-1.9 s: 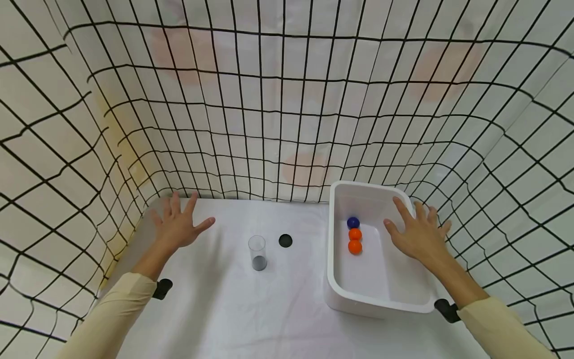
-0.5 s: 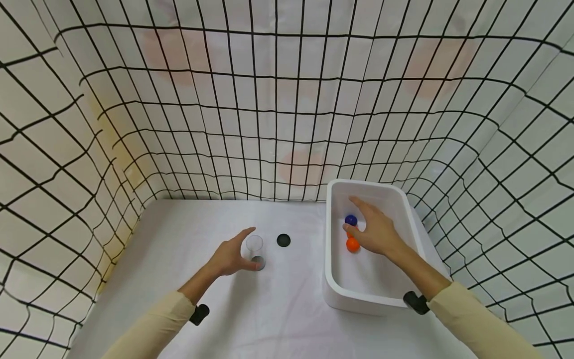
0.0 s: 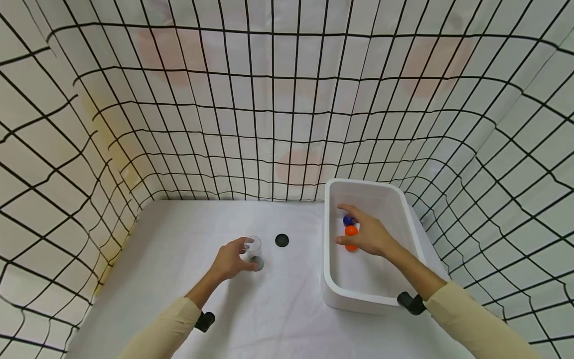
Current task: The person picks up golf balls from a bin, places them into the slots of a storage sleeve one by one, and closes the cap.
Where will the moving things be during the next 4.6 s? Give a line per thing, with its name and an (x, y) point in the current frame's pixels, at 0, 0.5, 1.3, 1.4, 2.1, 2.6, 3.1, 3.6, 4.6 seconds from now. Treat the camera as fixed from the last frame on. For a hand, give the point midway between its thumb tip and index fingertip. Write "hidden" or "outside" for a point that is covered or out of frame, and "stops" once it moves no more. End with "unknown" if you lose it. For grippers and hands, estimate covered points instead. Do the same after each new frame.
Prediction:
clear plastic storage sleeve: (255, 253) (254, 249) (248, 244) (248, 244) (250, 245) (246, 246) (245, 247) (246, 246) (259, 234)
orange golf ball: (352, 247) (352, 247) (352, 247) (352, 247) (352, 247) (352, 247) (350, 246) (349, 249) (339, 206)
left hand: (260, 253) (259, 251) (253, 242) (253, 243) (255, 244) (253, 245) (252, 247) (253, 246) (268, 233)
right hand: (341, 222) (346, 215) (356, 222) (355, 225) (353, 238) (351, 240) (351, 244) (351, 245) (342, 203)

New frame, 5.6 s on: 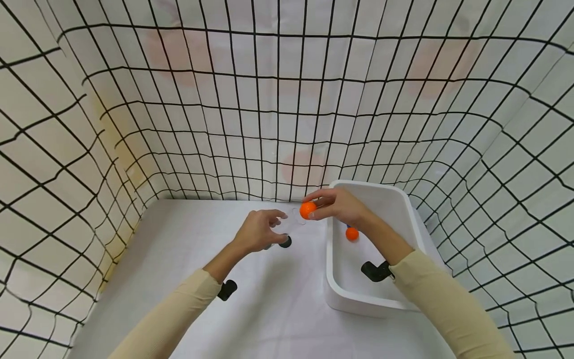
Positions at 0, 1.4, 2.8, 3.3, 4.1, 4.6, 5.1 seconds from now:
clear plastic storage sleeve: (281, 226) (281, 225) (264, 228) stops
orange golf ball: (352, 233) (352, 233) (352, 233) (351, 234) (351, 235) (350, 223) (347, 201)
left hand: (292, 227) (292, 226) (272, 228) (269, 229) (267, 230) (268, 229) (272, 230)
right hand: (311, 208) (305, 211) (356, 222) (354, 230) (352, 234) (351, 220) (350, 198)

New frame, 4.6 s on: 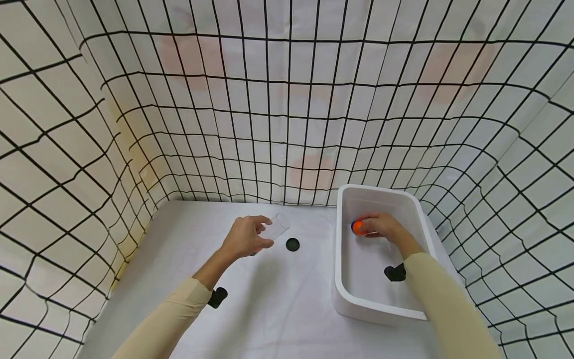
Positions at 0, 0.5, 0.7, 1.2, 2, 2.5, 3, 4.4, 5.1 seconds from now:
clear plastic storage sleeve: (269, 231) (272, 233) (276, 231) (280, 231) (288, 231) (289, 231) (289, 231) (274, 234) (270, 234)
orange golf ball: (359, 227) (357, 205) (348, 201) (323, 207) (305, 223) (307, 223) (288, 234) (272, 236) (268, 235)
left hand: (276, 232) (281, 233) (283, 231) (289, 231) (298, 233) (299, 233) (297, 233) (281, 235) (277, 235)
right hand: (360, 224) (360, 203) (350, 200) (325, 204) (306, 221) (307, 221) (308, 221) (358, 221) (360, 227)

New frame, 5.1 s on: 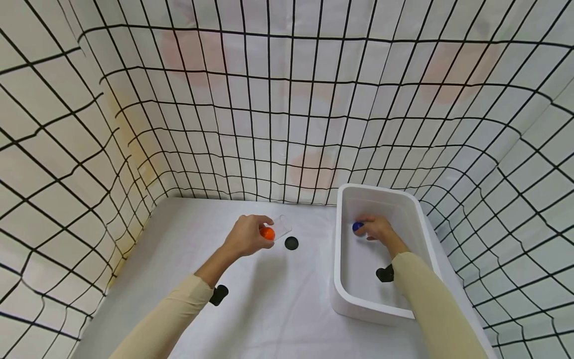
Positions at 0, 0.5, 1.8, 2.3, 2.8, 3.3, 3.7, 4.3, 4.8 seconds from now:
clear plastic storage sleeve: (270, 232) (269, 230) (269, 231) (274, 231) (282, 232) (284, 233) (284, 233) (280, 234) (261, 234)
orange golf ball: (268, 233) (267, 231) (266, 232) (272, 232) (280, 233) (282, 235) (282, 234) (278, 235) (259, 235)
blue golf ball: (358, 227) (358, 229) (360, 227) (355, 203) (321, 212) (304, 225) (304, 225) (291, 231) (270, 230)
left hand: (277, 233) (276, 230) (276, 231) (281, 231) (290, 234) (294, 236) (294, 235) (288, 237) (269, 236)
right hand: (360, 227) (359, 229) (360, 226) (355, 201) (321, 210) (303, 222) (302, 222) (302, 221) (290, 193)

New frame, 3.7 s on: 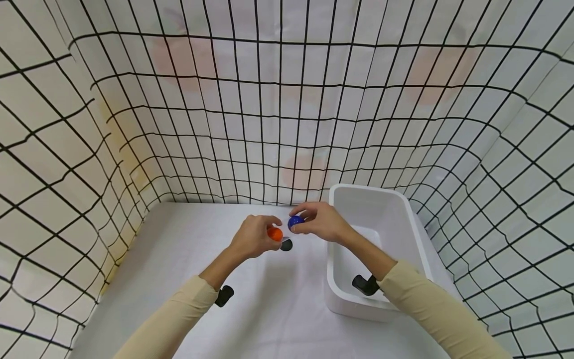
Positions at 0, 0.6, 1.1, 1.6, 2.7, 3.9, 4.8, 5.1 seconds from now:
clear plastic storage sleeve: (277, 233) (273, 235) (254, 235) (235, 239) (239, 242) (236, 241) (250, 238) (259, 238)
orange golf ball: (275, 234) (271, 236) (252, 236) (232, 240) (236, 243) (235, 242) (247, 239) (258, 239)
blue golf ball: (295, 223) (283, 231) (263, 230) (243, 234) (247, 237) (245, 236) (258, 233) (269, 234)
black round cap: (286, 244) (286, 244) (286, 244) (286, 244) (285, 242) (274, 217) (300, 194) (302, 205)
left hand: (286, 235) (281, 237) (262, 237) (243, 241) (245, 244) (245, 242) (257, 240) (267, 240)
right hand: (295, 222) (295, 220) (282, 193) (274, 202) (287, 237) (277, 215) (300, 192) (300, 205)

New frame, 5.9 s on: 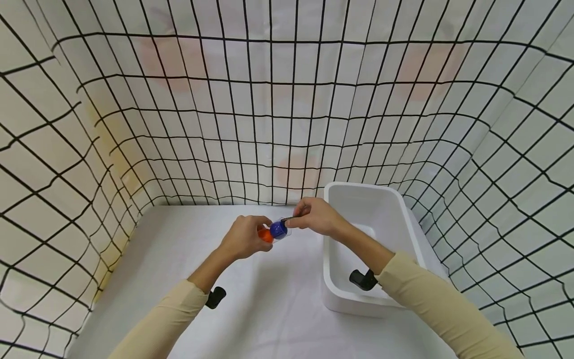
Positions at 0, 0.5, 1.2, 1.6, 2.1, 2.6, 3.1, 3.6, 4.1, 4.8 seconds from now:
right hand: (295, 221) (287, 224) (287, 224) (288, 230) (292, 228) (287, 223) (286, 224) (289, 225) stops

